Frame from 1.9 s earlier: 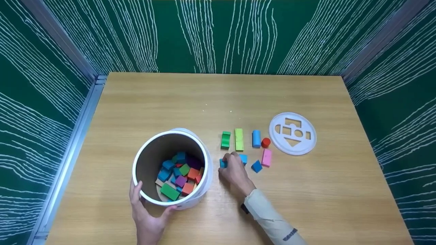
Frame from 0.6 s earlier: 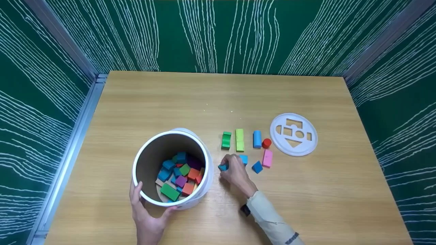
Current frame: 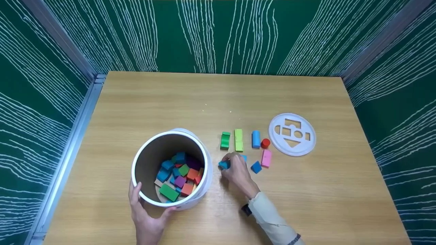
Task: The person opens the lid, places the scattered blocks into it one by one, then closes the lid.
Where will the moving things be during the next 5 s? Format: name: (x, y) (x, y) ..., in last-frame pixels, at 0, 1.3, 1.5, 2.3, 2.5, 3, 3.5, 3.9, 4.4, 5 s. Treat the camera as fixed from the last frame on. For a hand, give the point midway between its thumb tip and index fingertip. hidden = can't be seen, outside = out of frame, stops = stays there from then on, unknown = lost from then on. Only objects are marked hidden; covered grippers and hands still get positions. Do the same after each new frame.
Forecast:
teal-blue rectangular block: (224, 165) (228, 159) (228, 157) (227, 152) (224, 151) (216, 151) (202, 152) (191, 157) (185, 163) (173, 174)
right hand: (231, 165) (234, 158) (234, 157) (231, 152) (229, 151) (219, 153) (206, 155) (194, 160) (191, 166) (191, 167)

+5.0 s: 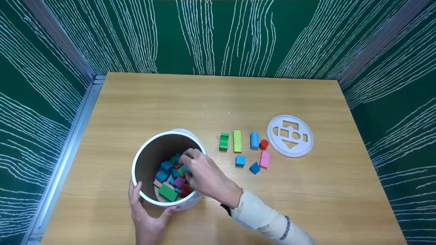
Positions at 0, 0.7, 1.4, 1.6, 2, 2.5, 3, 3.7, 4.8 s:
teal-blue rectangular block: (173, 174) (158, 189) stops
right hand: (191, 167) (193, 167) (207, 166) (211, 166) (221, 166) (234, 164) (236, 164) (241, 162) (244, 160)

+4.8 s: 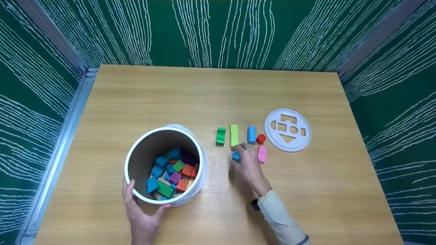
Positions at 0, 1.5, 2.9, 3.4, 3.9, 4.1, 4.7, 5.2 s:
light blue cube: (236, 157) (232, 165) (231, 162) (231, 161) (231, 159) (230, 159) (229, 161) (225, 163)
right hand: (241, 155) (239, 161) (237, 159) (237, 157) (236, 155) (234, 154) (233, 156) (230, 157)

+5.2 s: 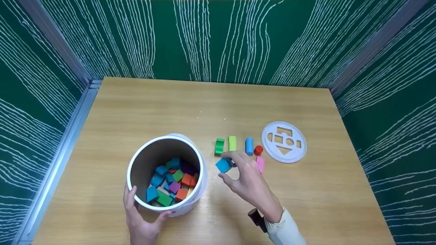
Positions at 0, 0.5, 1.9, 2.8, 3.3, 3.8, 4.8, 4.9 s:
light blue cube: (223, 165) (213, 165) (191, 171) (184, 174) (171, 196) stops
right hand: (228, 165) (217, 163) (196, 170) (188, 174) (186, 175) (187, 175) (209, 173) (211, 173)

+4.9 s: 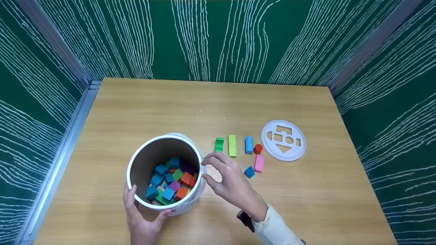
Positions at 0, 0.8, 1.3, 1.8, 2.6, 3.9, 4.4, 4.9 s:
right hand: (210, 170) (221, 169) (230, 168) (238, 166) (250, 167) (254, 172) stops

